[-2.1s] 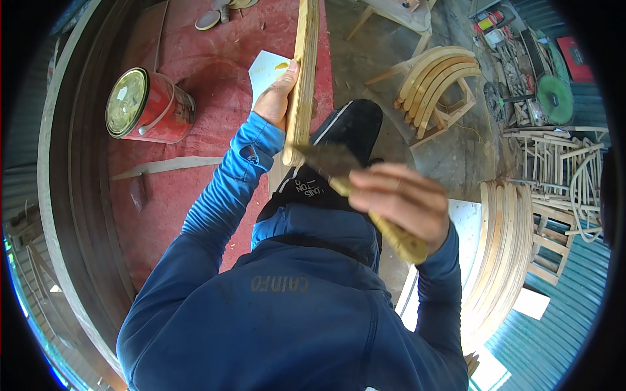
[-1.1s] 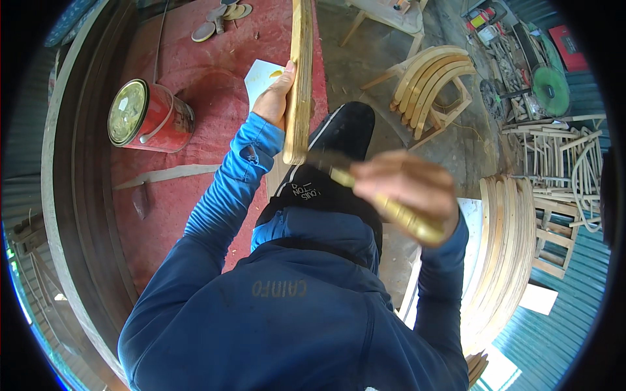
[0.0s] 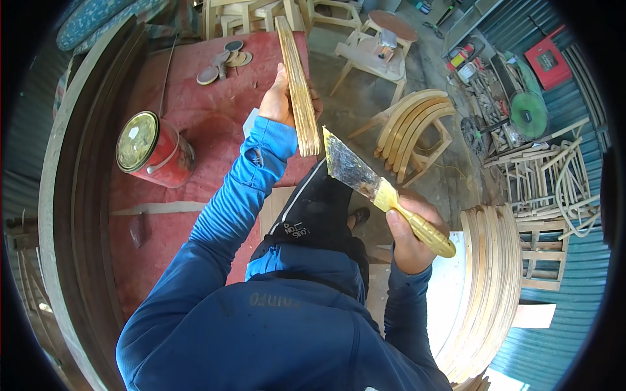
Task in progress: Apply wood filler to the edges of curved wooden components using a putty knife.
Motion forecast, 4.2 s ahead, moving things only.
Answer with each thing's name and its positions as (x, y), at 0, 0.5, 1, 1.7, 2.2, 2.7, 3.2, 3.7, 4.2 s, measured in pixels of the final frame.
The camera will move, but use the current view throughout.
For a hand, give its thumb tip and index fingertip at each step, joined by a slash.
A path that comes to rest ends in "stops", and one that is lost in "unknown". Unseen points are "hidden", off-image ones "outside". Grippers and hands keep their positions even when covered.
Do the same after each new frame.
curved wooden strip: (296, 80) (306, 80) (306, 82) (309, 88) (308, 87) (308, 91) (307, 92) (294, 119) (272, 120)
yellow-handled putty knife: (385, 195) (362, 207) (379, 215) (373, 217) (357, 214) (361, 215) (365, 225) (341, 176) (337, 195)
left hand: (275, 65)/(303, 77) (285, 66)/(313, 78) (291, 65)/(314, 77) (290, 71)/(316, 87) (290, 71)/(316, 85) (291, 76)/(316, 94) (290, 80)/(315, 98) (281, 129)/(298, 140) (258, 137)/(280, 139)
right hand: (389, 214)/(398, 201) (362, 229)/(362, 220) (378, 237)/(378, 229) (380, 241)/(377, 227) (360, 237)/(354, 231) (370, 242)/(367, 230) (368, 245)/(367, 234) (348, 194)/(340, 180) (344, 215)/(340, 202)

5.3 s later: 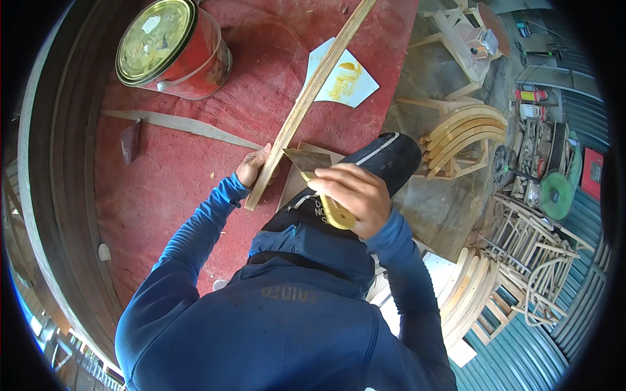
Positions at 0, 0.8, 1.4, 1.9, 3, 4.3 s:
curved wooden strip: (307, 96) (297, 103) (295, 110) (278, 99) (258, 130) (247, 129)
yellow-handled putty knife: (319, 184) (387, 130) (386, 130) (381, 133) (372, 140) (356, 89)
left hand: (264, 144)/(283, 157) (238, 172)/(257, 182) (239, 174)/(254, 187) (237, 140)/(261, 156) (227, 153)/(249, 164) (224, 140)/(246, 150)
right hand: (333, 192)/(320, 177) (389, 139)/(391, 126) (389, 139)/(393, 127) (393, 141)/(396, 129) (384, 144)/(385, 135) (357, 103)/(349, 87)

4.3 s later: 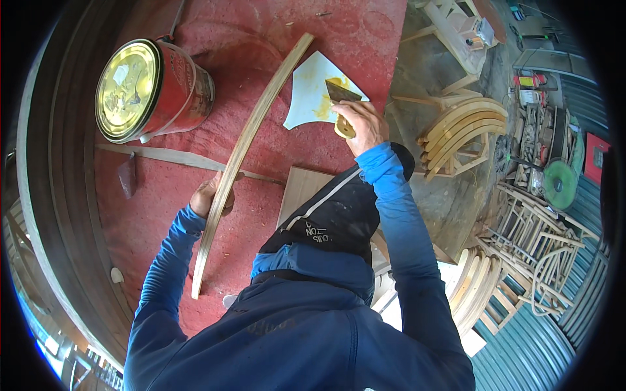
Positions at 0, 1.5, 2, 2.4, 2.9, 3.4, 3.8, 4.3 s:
curved wooden strip: (238, 156) (250, 171) (249, 172) (248, 172) (248, 173) (249, 170) stops
yellow-handled putty knife: (343, 108) (309, 148) (303, 162) (305, 158) (305, 182) (351, 128) (349, 110) (353, 105)
left hand: (216, 171)/(240, 176) (228, 181)/(253, 185) stops
right hand: (346, 122)/(336, 106) (324, 168)/(309, 152) (313, 178)/(298, 168) (317, 172)/(299, 158) (317, 194)/(303, 182) (352, 144)/(344, 129) (353, 125)/(343, 109) (357, 117)/(348, 104)

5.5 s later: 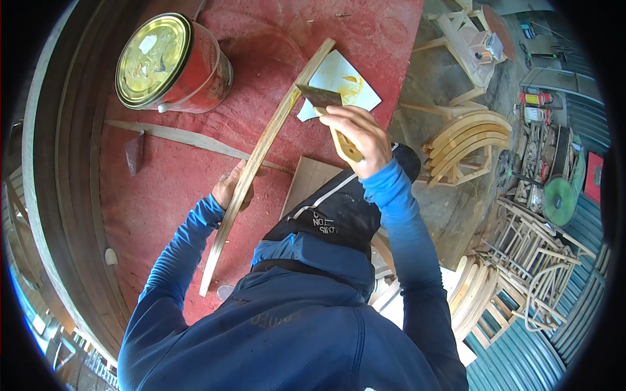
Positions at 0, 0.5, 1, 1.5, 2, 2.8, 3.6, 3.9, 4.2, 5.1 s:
yellow-handled putty knife: (331, 119) (309, 163) (313, 175) (342, 100) (335, 106) (311, 150) (312, 165) (306, 176) (310, 152) (347, 101)
right hand: (339, 138)/(325, 122) (318, 182)/(306, 168) (324, 184)/(313, 173) (352, 90)/(349, 84) (340, 119)/(335, 104) (316, 171)/(305, 159) (321, 179)/(309, 164) (315, 187)/(304, 175) (311, 167)/(302, 151) (362, 93)/(360, 87)

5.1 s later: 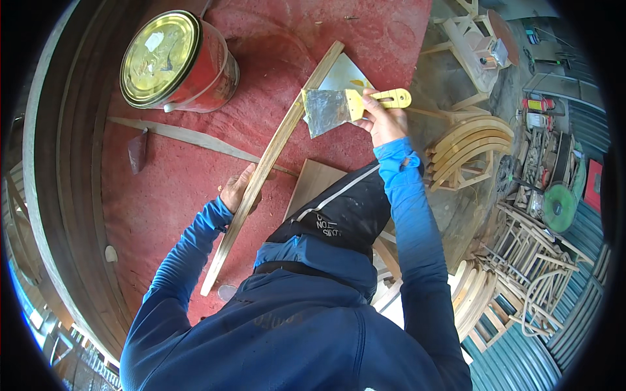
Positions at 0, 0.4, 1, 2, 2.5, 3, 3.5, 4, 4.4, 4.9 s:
yellow-handled putty knife: (354, 105) (363, 89) (331, 125) (355, 109) (344, 146) (325, 151) (324, 152) (327, 143) (336, 102) (327, 120)
right hand: (369, 97)/(367, 91) (364, 92)/(365, 82) (333, 138)/(325, 123) (355, 117)/(351, 104) (340, 156)/(338, 143) (331, 169)/(320, 154) (332, 163)/(318, 151) (335, 148)/(323, 139) (339, 110)/(329, 100) (323, 129)/(317, 120)

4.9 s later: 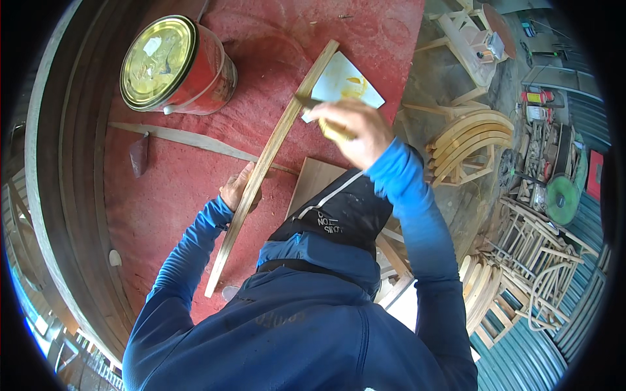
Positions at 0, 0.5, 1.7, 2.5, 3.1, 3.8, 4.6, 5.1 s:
curved wooden strip: (265, 160) (257, 161) (257, 162) (258, 169) (270, 150) (291, 148) (282, 133) (308, 121)
yellow-handled putty knife: (324, 116) (326, 156) (319, 160) (311, 210) (421, 199) (397, 187) (400, 190) (409, 193)
left hand: (245, 163)/(269, 175) (240, 160)/(267, 173) (244, 159)/(268, 172) (248, 159)/(271, 172) (293, 79)/(314, 93) (268, 166)/(285, 173) (285, 92)/(316, 108) (317, 52)/(345, 69)
right hand: (321, 126)/(314, 117) (323, 161)/(320, 152) (327, 182)/(316, 165) (325, 221)/(314, 211) (428, 213)/(438, 198) (410, 198)/(414, 183) (413, 200)/(418, 185) (421, 206)/(426, 190)

